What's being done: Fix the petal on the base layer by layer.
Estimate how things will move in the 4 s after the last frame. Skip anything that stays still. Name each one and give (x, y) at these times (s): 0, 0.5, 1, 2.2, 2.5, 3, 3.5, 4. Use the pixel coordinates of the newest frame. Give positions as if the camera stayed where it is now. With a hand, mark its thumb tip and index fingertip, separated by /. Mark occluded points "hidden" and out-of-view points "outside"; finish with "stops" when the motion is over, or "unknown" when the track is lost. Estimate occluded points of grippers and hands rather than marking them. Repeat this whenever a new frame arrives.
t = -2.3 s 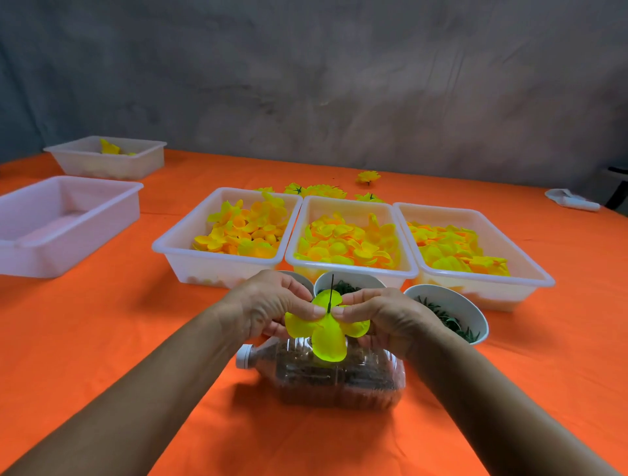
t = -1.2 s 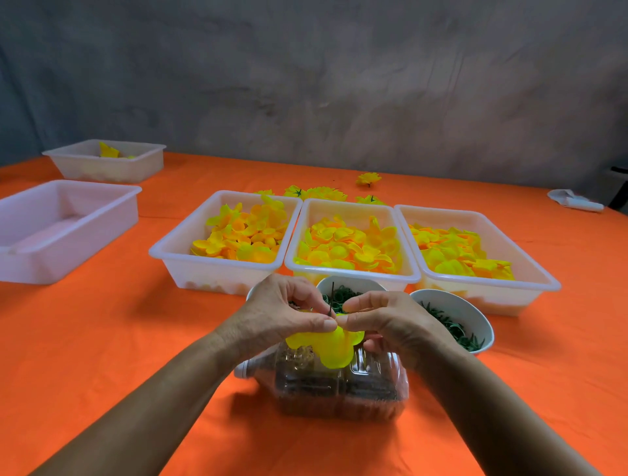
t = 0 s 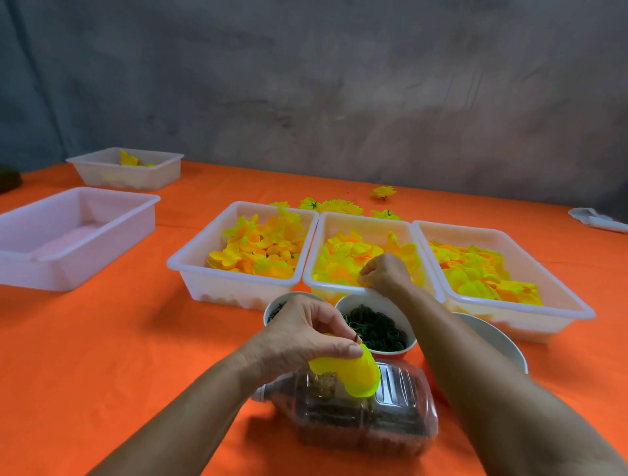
yellow round-lobed petal layer: (349, 368) (354, 373) (361, 384) stops
yellow round-lobed petal layer: hidden (381, 244) (380, 245) (363, 291) (360, 295) (363, 300) (361, 306) (361, 313)
left hand: (361, 355)/(356, 347) (363, 358)/(359, 345) (338, 293)/(343, 279) (368, 296)/(357, 281) (354, 304)/(350, 283) (367, 305)/(346, 277) (362, 307)/(337, 278) (366, 315)/(342, 283)
right hand: (363, 278)/(363, 276) (374, 265)/(381, 255) (380, 276)/(384, 255) (362, 294)/(355, 277) (359, 302)/(354, 283) (359, 305)/(351, 286) (357, 308)/(362, 300) (357, 314)/(359, 304)

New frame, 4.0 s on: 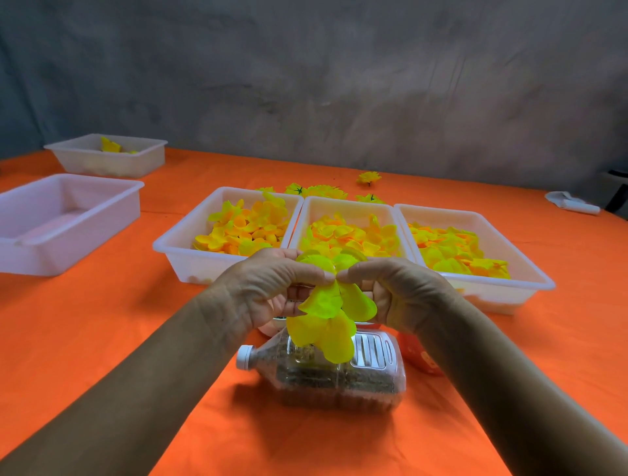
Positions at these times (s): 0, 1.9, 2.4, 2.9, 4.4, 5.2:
yellow round-lobed petal layer: (336, 284) (335, 292) (333, 301) (330, 308) (327, 319) (325, 332)
right hand: (332, 284)/(333, 275) (332, 291)/(325, 278) (331, 301)/(325, 286) (330, 308)/(327, 294) (329, 315)/(332, 297) (323, 315)/(329, 310)

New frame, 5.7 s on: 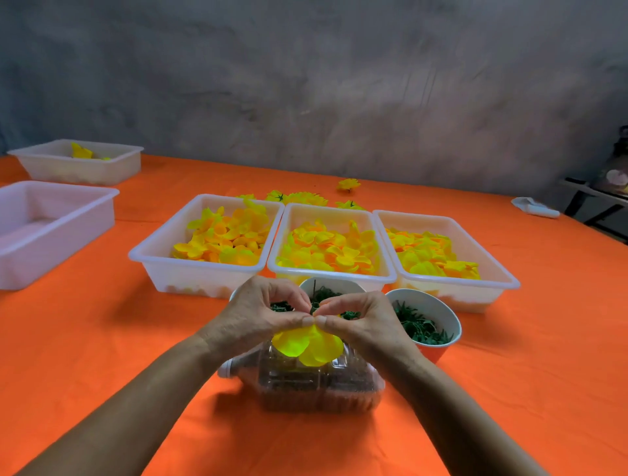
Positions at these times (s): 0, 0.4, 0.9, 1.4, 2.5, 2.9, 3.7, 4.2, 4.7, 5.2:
yellow round-lobed petal layer: (308, 339) (313, 337) (311, 329) (317, 329) (306, 335) stops
yellow pointed petal layer: hidden hidden (415, 256) (446, 234) (328, 248) (306, 259) (324, 262) (314, 274) (315, 270) (315, 285)
left hand: (314, 323)/(308, 317) (313, 321)/(312, 320) (314, 319)/(309, 317) (316, 321)/(313, 318) (289, 269)/(297, 265) (273, 219)/(294, 243) (312, 261)/(311, 239) (311, 270)/(299, 250) (315, 262)/(305, 244) (313, 279)/(299, 255)
right hand: (314, 319)/(313, 316) (388, 275)/(382, 270) (419, 274)/(425, 271) (453, 258)/(447, 255) (330, 258)/(324, 257) (323, 260)/(316, 251) (337, 253)/(329, 246) (316, 278)/(315, 256) (314, 271)/(318, 257) (319, 289)/(313, 272)

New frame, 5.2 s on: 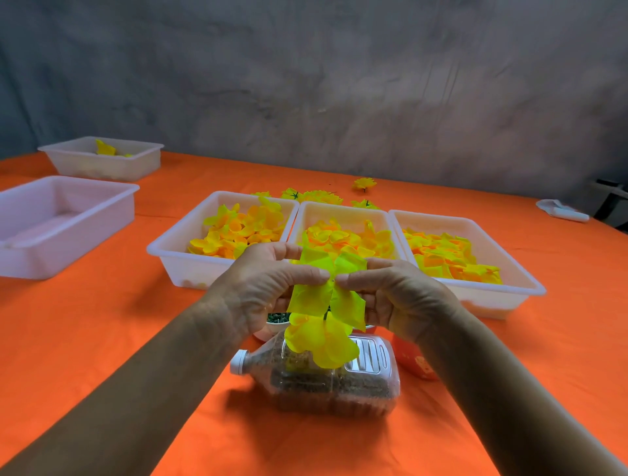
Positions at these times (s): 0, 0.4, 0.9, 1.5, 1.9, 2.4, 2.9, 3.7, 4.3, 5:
yellow pointed petal layer: (331, 285) (330, 285) (329, 289) (330, 289) (331, 289) (330, 290) (329, 292) (328, 301) (328, 310) (327, 317)
left hand: (330, 279)/(315, 253) (330, 279)/(314, 256) (328, 285)/(326, 262) (330, 290)/(332, 261) (331, 286)/(332, 264) (329, 293)/(334, 277) (332, 297)/(334, 273) (322, 292)/(324, 273) (329, 311)/(319, 281) (321, 310)/(318, 292)
right hand: (336, 289)/(329, 271) (328, 285)/(329, 272) (326, 286)/(324, 277) (329, 290)/(333, 267) (328, 289)/(322, 274) (333, 291)/(322, 276) (328, 291)/(320, 277) (327, 296)/(316, 287) (326, 298)/(318, 285) (326, 309)/(320, 294)

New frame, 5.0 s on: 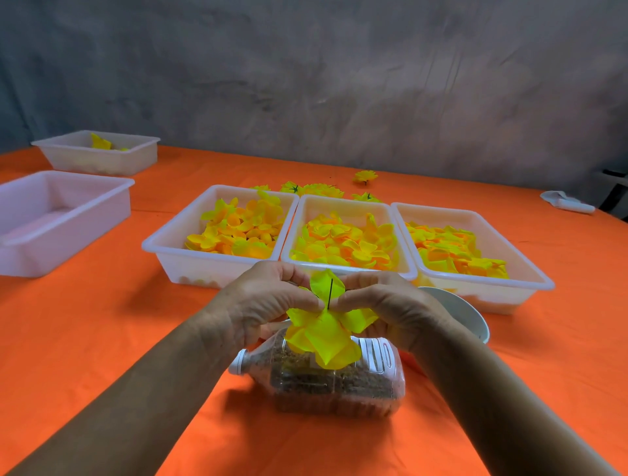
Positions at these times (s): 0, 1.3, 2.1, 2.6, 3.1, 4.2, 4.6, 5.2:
yellow pointed petal layer: (329, 315) (327, 321) (327, 324) (326, 331) (324, 338) (332, 334) stops
left hand: (323, 308)/(320, 289) (319, 320)/(313, 299) (323, 321)/(313, 297) (323, 321)/(325, 295) (340, 321)/(328, 310) (336, 319)/(323, 317) (331, 318)/(323, 316) (332, 317)/(323, 314)
right hand: (327, 307)/(321, 292) (330, 315)/(324, 294) (324, 319)/(323, 294) (326, 317)/(332, 289) (322, 320)/(328, 315) (444, 261)/(443, 249) (448, 266)/(447, 267) (453, 246)/(446, 244)

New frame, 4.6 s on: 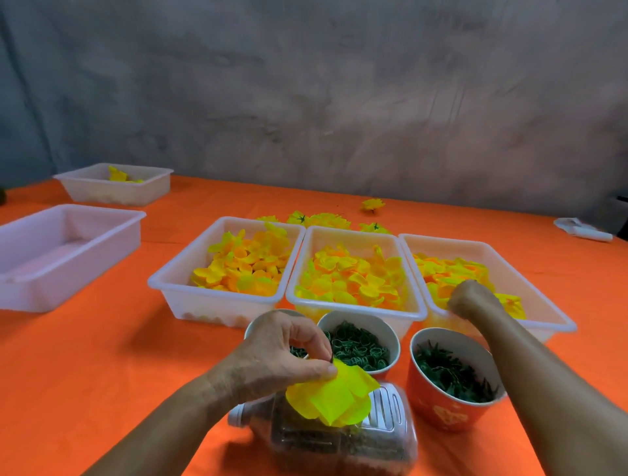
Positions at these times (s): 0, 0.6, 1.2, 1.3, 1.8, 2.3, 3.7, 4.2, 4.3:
yellow pointed petal layer: hidden (452, 275) (393, 290) (382, 295) (346, 295) (331, 275) (341, 294) (340, 309) (339, 310)
left hand: (336, 370)/(327, 368) (336, 368)/(327, 366) (329, 371)/(335, 361) (323, 362)/(332, 349) (325, 286)/(321, 282) (317, 275)/(311, 269) (325, 291)/(322, 272) unknown
right hand: (460, 303)/(459, 305) (464, 282)/(457, 280) (387, 288)/(380, 276) (378, 292)/(367, 284) (346, 284)/(330, 263) (339, 290)/(330, 267) (347, 299)/(336, 270) (348, 311)/(335, 286) (348, 312)/(334, 290)

